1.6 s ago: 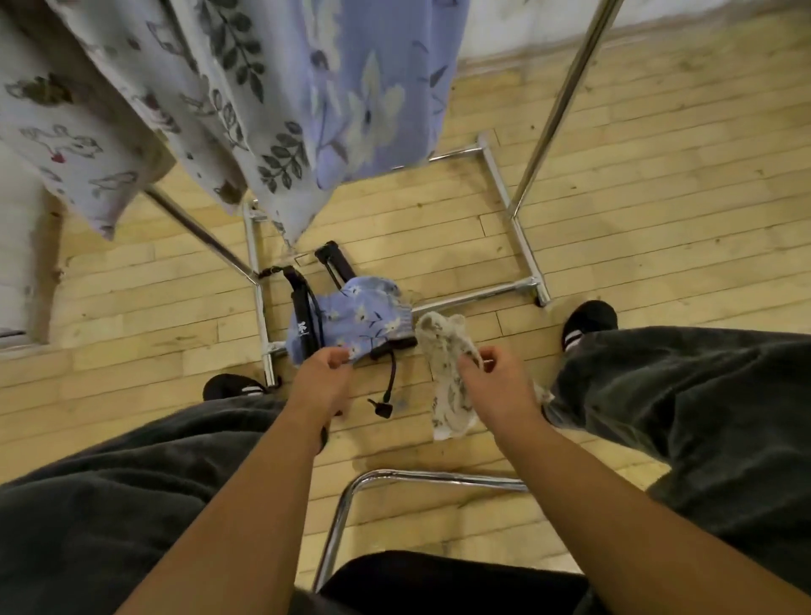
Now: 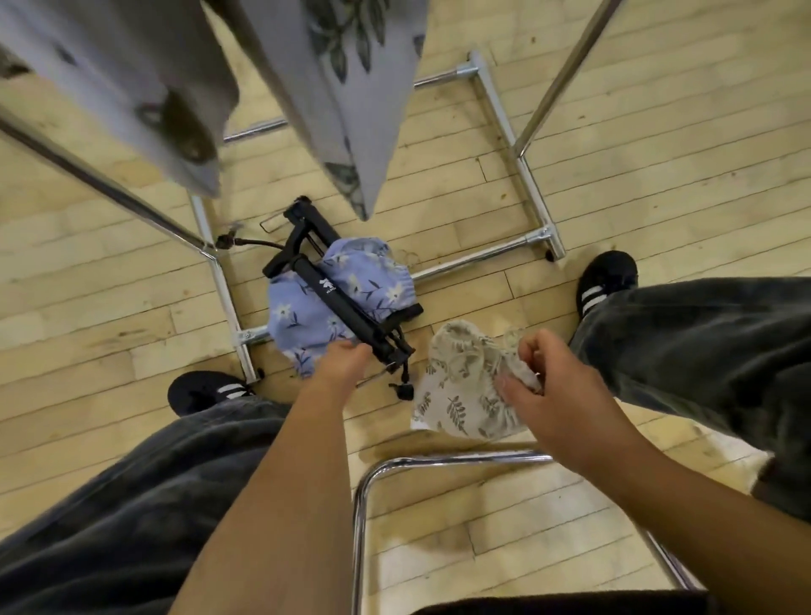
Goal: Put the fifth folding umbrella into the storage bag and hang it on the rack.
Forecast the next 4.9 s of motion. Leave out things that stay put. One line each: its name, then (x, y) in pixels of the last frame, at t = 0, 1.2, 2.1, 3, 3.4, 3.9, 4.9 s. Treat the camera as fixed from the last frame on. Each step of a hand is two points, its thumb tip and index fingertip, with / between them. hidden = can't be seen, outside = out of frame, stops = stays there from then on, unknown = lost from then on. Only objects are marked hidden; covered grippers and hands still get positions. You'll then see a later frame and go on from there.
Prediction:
white leaf-print drawstring bag: (466, 383) (582, 502) (588, 578) outside (563, 605) (571, 525) (406, 492)
black pump-like folding umbrella: (340, 302) (397, 365) (621, 493) (671, 498) (682, 466) (672, 453) (710, 419)
left hand: (372, 349)/(367, 350) (336, 364)/(370, 400) (519, 489)/(513, 458) (577, 513)/(567, 506) (542, 502)/(543, 490) (503, 494)/(448, 565) (394, 480)/(354, 390)
right hand: (497, 374)/(512, 370) (592, 481)/(634, 387) (598, 504)/(595, 476) (612, 518)/(614, 499) (620, 473)/(637, 471) (645, 456)/(654, 461) (801, 404)/(743, 362)

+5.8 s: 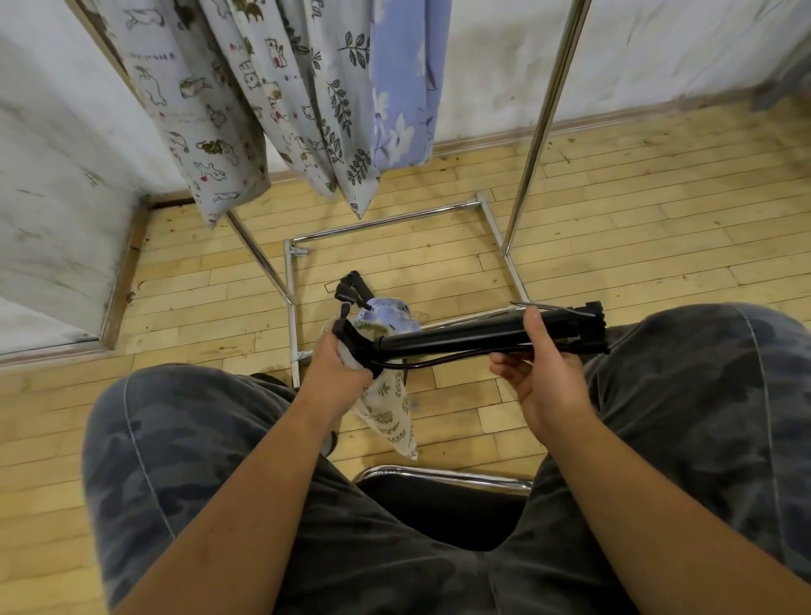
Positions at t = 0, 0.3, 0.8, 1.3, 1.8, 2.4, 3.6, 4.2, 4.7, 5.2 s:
white leaf-print drawstring bag: (387, 406) (384, 400) (370, 400) (386, 418) (385, 404) (366, 400) (405, 394) (394, 384) (393, 399) (413, 407)
black pump-like folding umbrella: (475, 336) (475, 341) (467, 349) (465, 352) (479, 344) (479, 341) (544, 358) (512, 378) (472, 440) (494, 373)
left hand: (379, 375)/(361, 331) (356, 368)/(342, 305) (377, 375)/(379, 308) (355, 377)/(358, 375) (359, 367)/(352, 378) (374, 364)/(355, 348) (387, 354)/(402, 344) (376, 343)/(383, 340) (392, 345)/(398, 345) (413, 357)/(414, 345)
right hand: (528, 311)/(515, 324) (520, 315)/(511, 327) (467, 345)/(467, 340) (484, 337)/(485, 335) (506, 326)/(519, 321) (511, 320)/(518, 318) (441, 378)/(442, 368) (441, 397)/(436, 388) (431, 423)/(415, 402) (445, 390)/(452, 379)

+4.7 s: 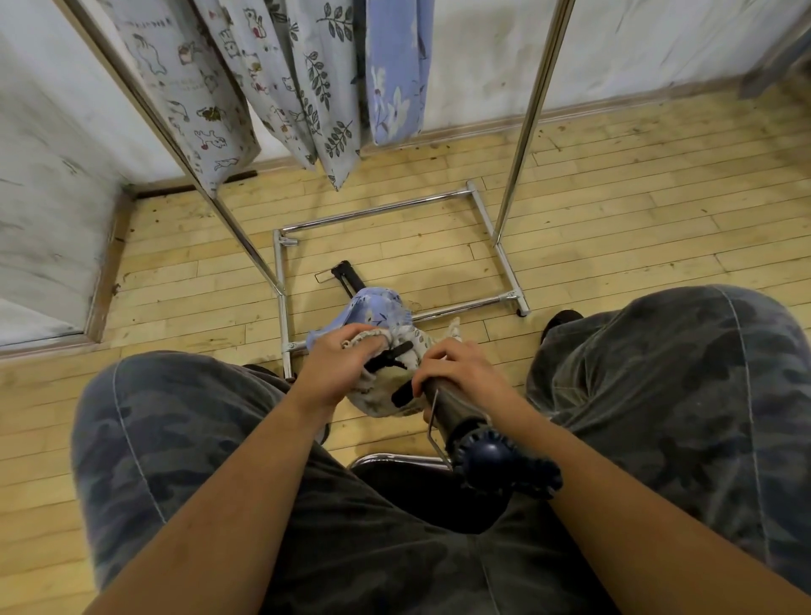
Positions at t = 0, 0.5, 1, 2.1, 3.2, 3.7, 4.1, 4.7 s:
white leaf-print drawstring bag: (384, 385) (404, 394) (421, 385) (432, 425) (422, 339) (430, 381) (424, 383) (427, 365)
black pump-like folding umbrella: (463, 425) (485, 358) (532, 318) (441, 352) (410, 371) (407, 351) (437, 332) (451, 341)
left hand: (383, 332)/(389, 332) (404, 343)/(405, 331) (386, 370)/(387, 381) (468, 390)/(456, 357) (414, 378)/(424, 363) (392, 366)/(405, 343) (374, 339)/(366, 351) (374, 327)/(378, 356)
right hand: (422, 409)/(406, 388) (436, 376)/(443, 365) (450, 341)/(456, 335) (441, 379)/(444, 355) (484, 332)/(464, 333) (453, 348)/(452, 338) (485, 334)/(479, 331) (491, 326)/(485, 341)

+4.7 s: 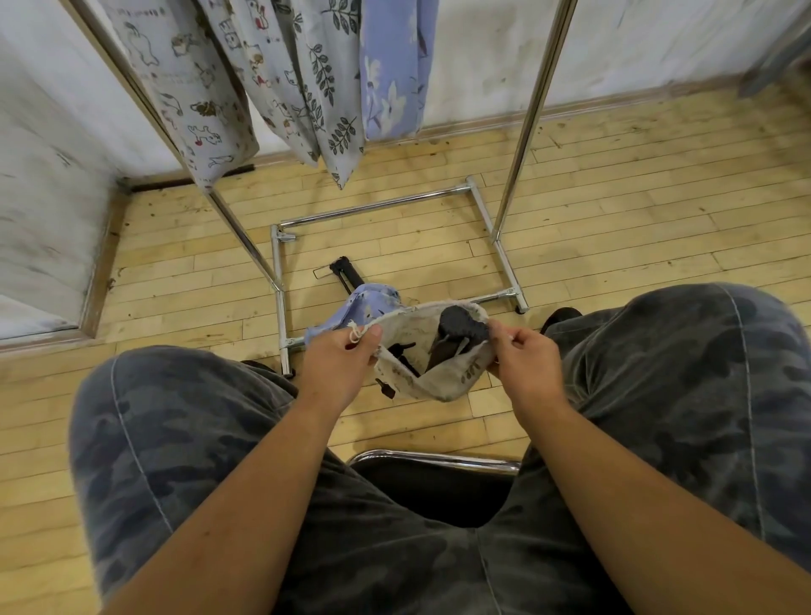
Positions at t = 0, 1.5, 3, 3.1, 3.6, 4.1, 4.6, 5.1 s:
white leaf-print drawstring bag: (428, 361) (420, 377) (420, 418) (421, 418) (435, 437) (411, 407) (418, 431) (405, 413)
black pump-like folding umbrella: (452, 337) (445, 361) (429, 386) (430, 385) (424, 393) (427, 391) (425, 395) (419, 404)
left hand: (375, 323)/(378, 352) (385, 324)/(388, 355) (429, 377)/(407, 365) (432, 377)/(405, 365) (424, 380)/(395, 387) (416, 362)/(416, 366) (390, 387)/(387, 386) (399, 381)/(383, 402)
right hand: (492, 323)/(486, 338) (461, 352)/(488, 366) (442, 358)/(427, 370) (441, 359)/(425, 373) (429, 360)/(427, 380) (439, 393)/(430, 389) (446, 389)/(432, 386) (439, 405)/(418, 393)

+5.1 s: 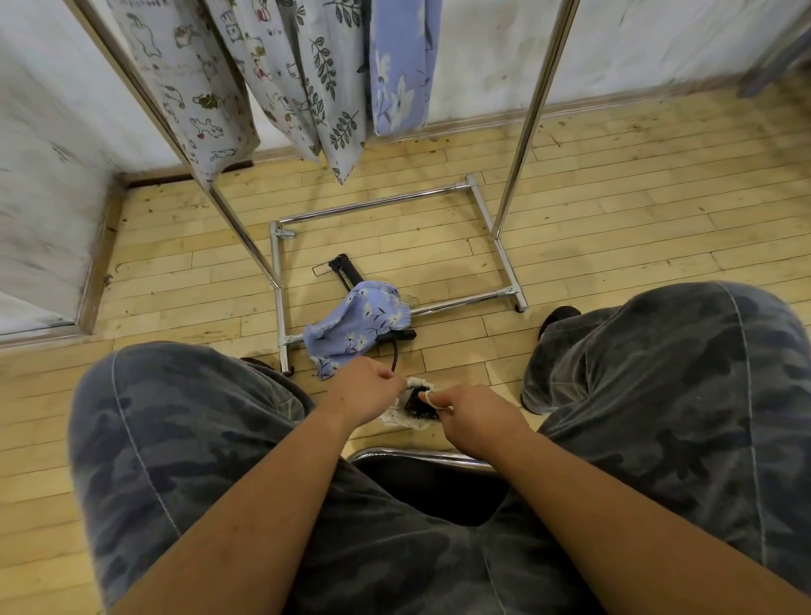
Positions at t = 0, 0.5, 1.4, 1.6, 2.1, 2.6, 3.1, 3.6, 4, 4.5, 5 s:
white leaf-print drawstring bag: (405, 411) (410, 420) (420, 395) (423, 400) (431, 416) (441, 400) (438, 363) (481, 225) (492, 67) outside (480, 49)
black pump-like folding umbrella: (419, 402) (418, 405) (423, 385) (424, 381) (424, 391) (424, 375) (441, 300) (524, 12) outside outside outside
left hand: (400, 378)/(383, 400) (423, 369)/(427, 384) (429, 368)/(428, 345) (425, 362)/(428, 345) (437, 360)/(450, 352) (420, 356)/(426, 350) (423, 288)/(427, 295) outside outside outside outside
right hand: (440, 403)/(418, 391) (440, 415)/(414, 394) (427, 397)/(417, 337) (425, 391)/(407, 364) (431, 364)/(423, 356) (435, 353)/(426, 357) (464, 272)/(453, 284) outside outside outside outside

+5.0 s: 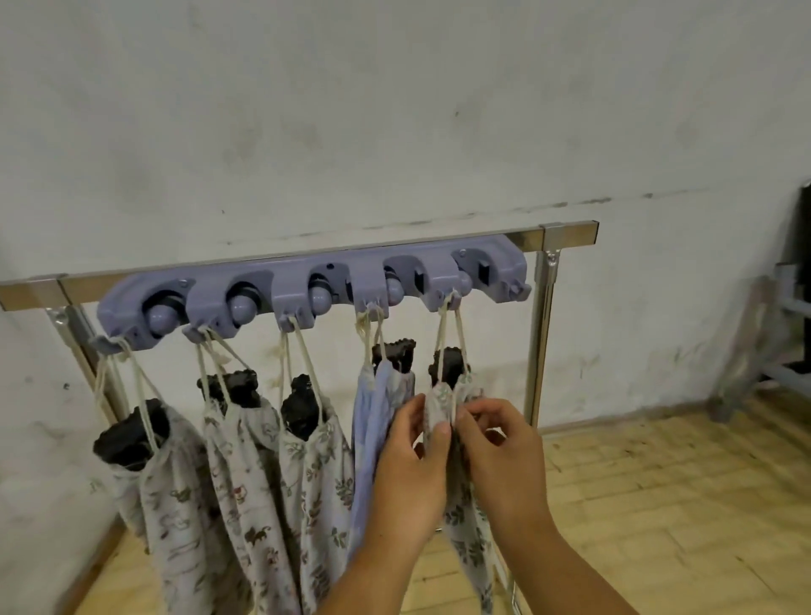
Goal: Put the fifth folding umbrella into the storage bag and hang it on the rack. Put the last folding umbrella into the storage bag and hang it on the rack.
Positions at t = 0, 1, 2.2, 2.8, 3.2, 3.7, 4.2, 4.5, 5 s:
white leaf-print drawstring bag: (459, 495) (492, 564) stops
left hand: (444, 418)/(429, 388) outside outside outside outside outside outside outside outside
right hand: (459, 414)/(459, 416) outside outside outside outside outside outside outside outside

